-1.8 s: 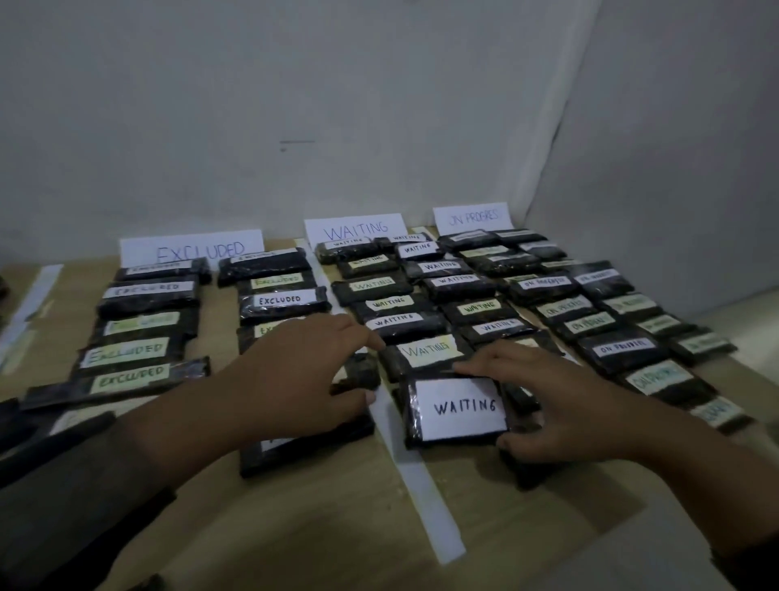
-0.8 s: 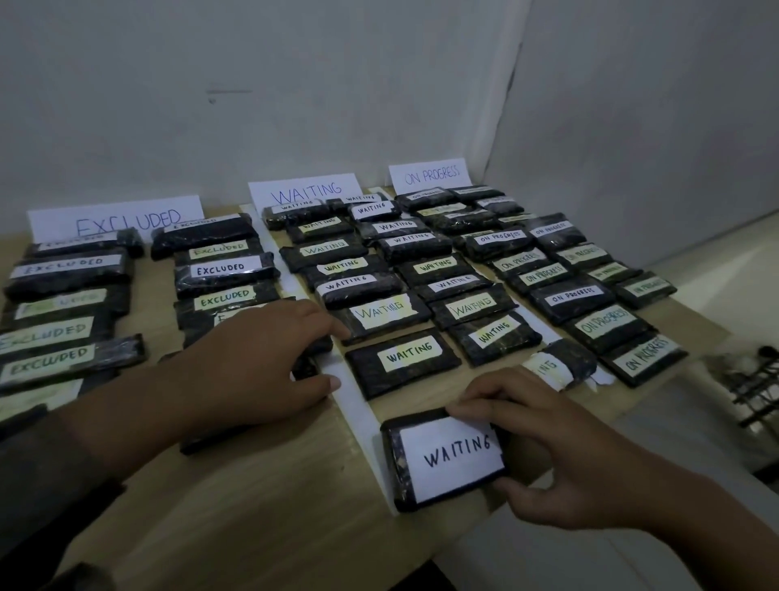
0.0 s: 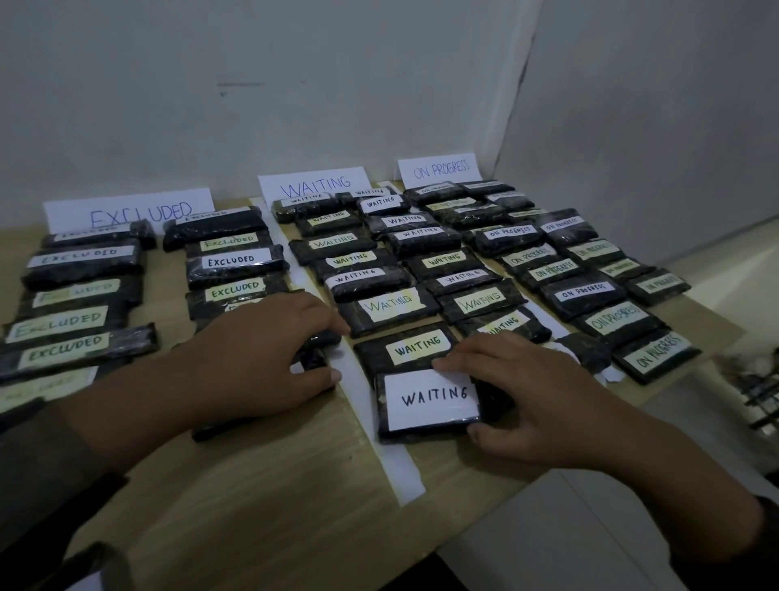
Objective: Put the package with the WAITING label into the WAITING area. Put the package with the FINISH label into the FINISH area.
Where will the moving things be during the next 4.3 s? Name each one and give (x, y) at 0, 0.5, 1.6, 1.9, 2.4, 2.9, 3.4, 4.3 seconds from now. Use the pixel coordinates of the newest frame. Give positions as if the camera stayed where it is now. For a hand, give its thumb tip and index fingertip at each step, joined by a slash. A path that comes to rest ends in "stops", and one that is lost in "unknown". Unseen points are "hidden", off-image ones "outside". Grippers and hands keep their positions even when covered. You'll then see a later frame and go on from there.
black package with white WAITING label: (430, 402) (432, 411) (428, 408) (427, 396) (412, 394) stops
left hand: (348, 373)/(362, 327) (340, 371)/(352, 328) (314, 360)/(327, 319) (309, 363)/(318, 321) (257, 367)/(269, 319) (36, 488)/(69, 415) outside outside
right hand: (471, 432)/(432, 363) (472, 435)/(434, 348) (441, 444)/(404, 377) (439, 421)/(402, 371) (363, 391)/(343, 346) (47, 532)/(18, 471) outside outside

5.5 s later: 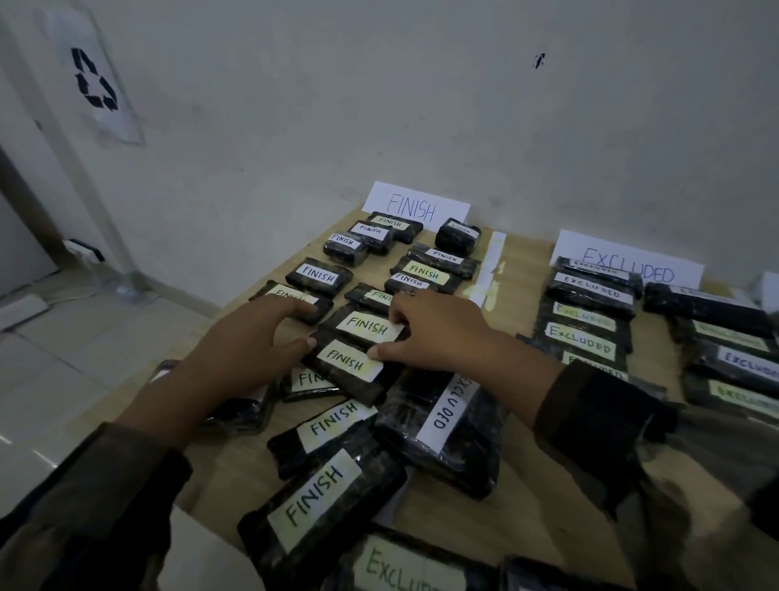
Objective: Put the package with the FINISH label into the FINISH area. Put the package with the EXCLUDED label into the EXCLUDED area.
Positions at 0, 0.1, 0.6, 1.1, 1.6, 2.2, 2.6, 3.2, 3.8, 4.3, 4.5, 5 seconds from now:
thick black package with wide white EXCLUDED label: (554, 578) (554, 578) (554, 578) (554, 578) (554, 578) (554, 578) outside (644, 475) (674, 487) stops
square black package with narrow white EXCLUDED label: (443, 420) (443, 420) (443, 420) (443, 420) (450, 423) (490, 449) (490, 449) (490, 449) (490, 449) (449, 424) (443, 405) (452, 351)
flat black package with yellow FINISH label: (351, 363) (351, 363) (353, 360) (356, 370) (328, 356) stops
left hand: (313, 336)/(317, 304) (319, 339)/(320, 305) (313, 340)/(329, 311) (310, 361)/(329, 327) (380, 378)/(395, 335) (415, 382)/(433, 343) (499, 398)/(514, 357) (581, 431)/(593, 383) (475, 378)/(492, 343) (425, 377)/(434, 338) (413, 366)/(418, 330) (402, 345)/(388, 311)
right hand: (365, 346)/(394, 320) (375, 332)/(397, 315) (344, 398)/(386, 360) (401, 384)/(379, 381) (459, 507)/(448, 353) outside/(529, 533) outside/(584, 551) (642, 532)/(634, 399) (512, 522)/(511, 402) (484, 469)/(457, 424) (479, 449)/(461, 412) (461, 422)/(483, 305)

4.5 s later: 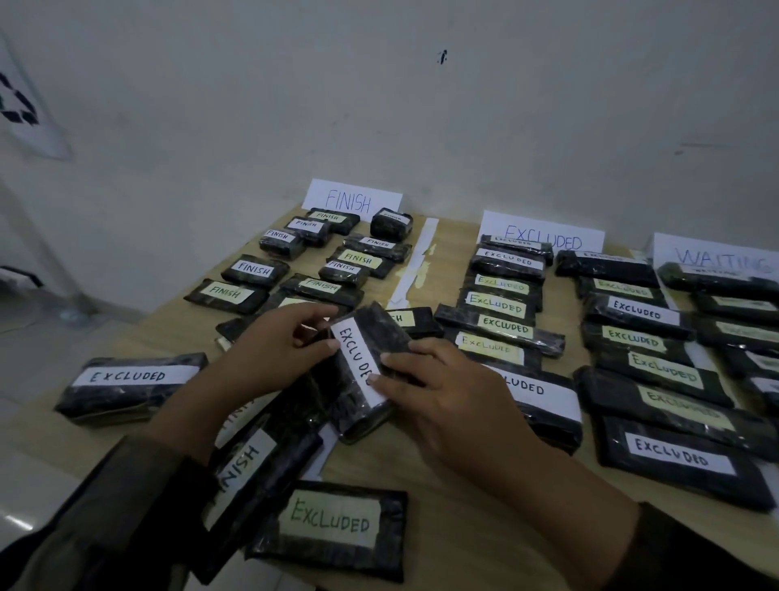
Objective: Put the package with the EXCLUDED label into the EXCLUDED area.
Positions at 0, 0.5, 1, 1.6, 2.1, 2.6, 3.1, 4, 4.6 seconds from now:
square black package with narrow white EXCLUDED label: (363, 368) (359, 315) (415, 338) (728, 530) outside outside hidden hidden outside
flat black package with yellow EXCLUDED label: (330, 523) (330, 523) (330, 523) (330, 523) (330, 523) (330, 523) (330, 523) (343, 469) (477, 459)
left hand: (336, 338)/(342, 306) (321, 318)/(308, 290) (357, 306)/(365, 273) (565, 478)/(592, 391) (602, 539)/(625, 466) (539, 498)/(559, 443) (387, 437)/(412, 396) (324, 435)/(347, 391) (402, 444)/(420, 400)
right hand: (396, 402)/(377, 371) (365, 372)/(382, 271) (420, 420)/(418, 294) outside/(703, 467) outside/(742, 546) outside/(716, 538) (458, 570)/(424, 488) (351, 493)/(325, 428) (484, 520)/(457, 406)

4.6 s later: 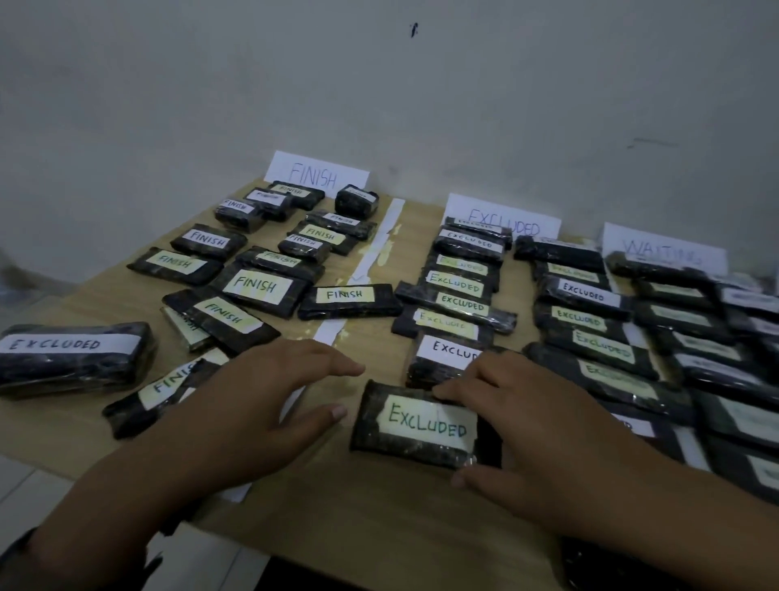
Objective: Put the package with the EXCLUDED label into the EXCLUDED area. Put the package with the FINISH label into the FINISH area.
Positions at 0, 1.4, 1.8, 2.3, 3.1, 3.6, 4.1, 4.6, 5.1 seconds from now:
flat black package with yellow EXCLUDED label: (426, 425) (460, 447) stops
large black package with yellow FINISH label: (168, 469) (168, 469) (168, 469) (182, 434) (276, 405) (300, 420) (317, 447) stops
narrow black package with yellow FINISH label: (348, 299) (333, 299) (314, 305) (347, 295) stops
left hand: (351, 408)/(372, 368) (269, 348)/(284, 314) (206, 318)/(236, 288) (169, 332)/(220, 297) (185, 338)/(214, 299) (224, 369)/(249, 330) (233, 376)/(263, 339) (111, 372)/(132, 329) (70, 372)/(104, 331)
right hand: (428, 480)/(408, 373) (343, 313)/(326, 279) (302, 324)/(292, 293) (219, 432)/(183, 362) (316, 397)/(272, 367) (319, 419)/(293, 377) (261, 428)/(260, 378) (149, 359)/(137, 313) (105, 377)/(98, 322)

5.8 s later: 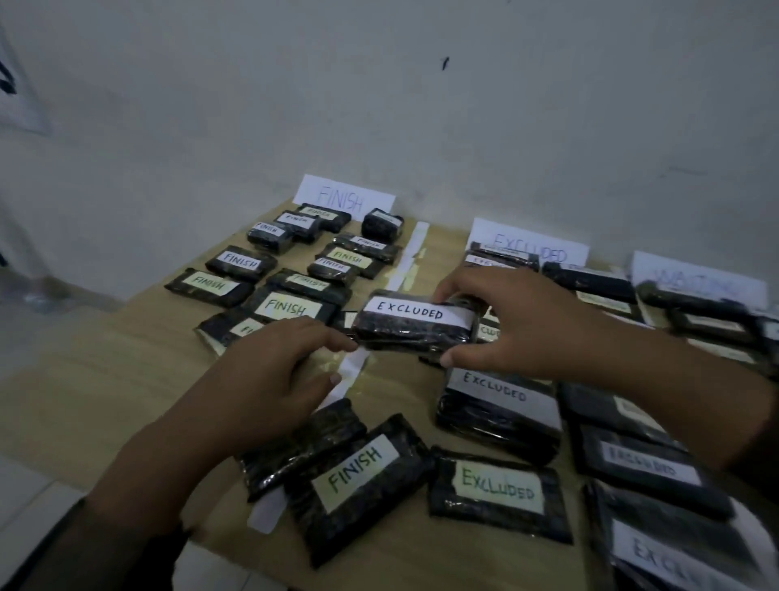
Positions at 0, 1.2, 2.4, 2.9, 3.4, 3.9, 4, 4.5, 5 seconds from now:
long thick black package with white EXCLUDED label: (416, 322) (519, 585) hidden hidden hidden (478, 533) stops
flat black package with yellow FINISH label: (239, 329) (239, 329) (250, 332) (240, 350) (238, 356) (289, 337) (313, 344) (342, 366) (203, 326)
small package with full-face FINISH label: (219, 352) (219, 352) (219, 352) (217, 368) (215, 383) (227, 359) (237, 353) (289, 413) (287, 419)
left hand: (341, 373)/(359, 349) (375, 399)/(394, 367) (228, 365)/(239, 334) (228, 361)/(216, 306) (235, 382)/(203, 348) (233, 346)/(193, 339) (238, 339)/(199, 342) (292, 401)/(285, 373) (169, 339)/(156, 297)
right hand: (436, 362)/(430, 307) outside/(524, 550) (255, 371)/(283, 337) (274, 394)/(284, 356) (266, 400)/(269, 358) (314, 377)/(307, 322) (346, 367)/(336, 337) (375, 359)/(350, 338) (237, 369)/(216, 293)

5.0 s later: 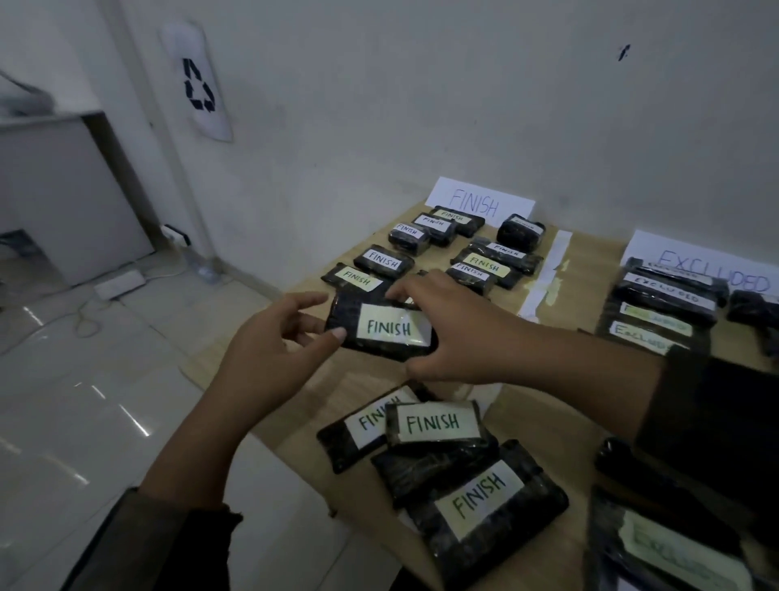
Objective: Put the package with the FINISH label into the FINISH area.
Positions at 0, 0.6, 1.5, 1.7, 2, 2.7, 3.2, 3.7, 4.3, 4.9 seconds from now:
flat black package with yellow FINISH label: (386, 325) (306, 299) (320, 310) stops
small package with full-face FINISH label: (435, 424) (435, 424) (435, 424) (435, 424) (435, 424) (435, 424) (435, 424) (439, 425) (519, 428) (453, 377)
narrow black package with yellow FINISH label: hidden hidden (516, 338) (515, 338) (525, 340) (403, 328) (397, 335) (407, 343) (407, 343) hidden
left hand: (341, 330)/(333, 291) (298, 369)/(294, 327) (458, 358)/(461, 313) (479, 356)/(481, 313) (470, 357)/(472, 317) (364, 342)/(360, 298) (364, 362)/(365, 324) (397, 406)/(400, 361) (483, 441)/(492, 397) (432, 367)/(438, 350)
right hand: (396, 367)/(380, 292) (307, 318)/(327, 290) (517, 354)/(510, 310) (520, 365)/(507, 316) (532, 354)/(515, 315) (395, 350)/(413, 317) (389, 354)/(412, 323) (451, 469)/(427, 402) (532, 453)/(495, 392) (472, 412)/(451, 345)

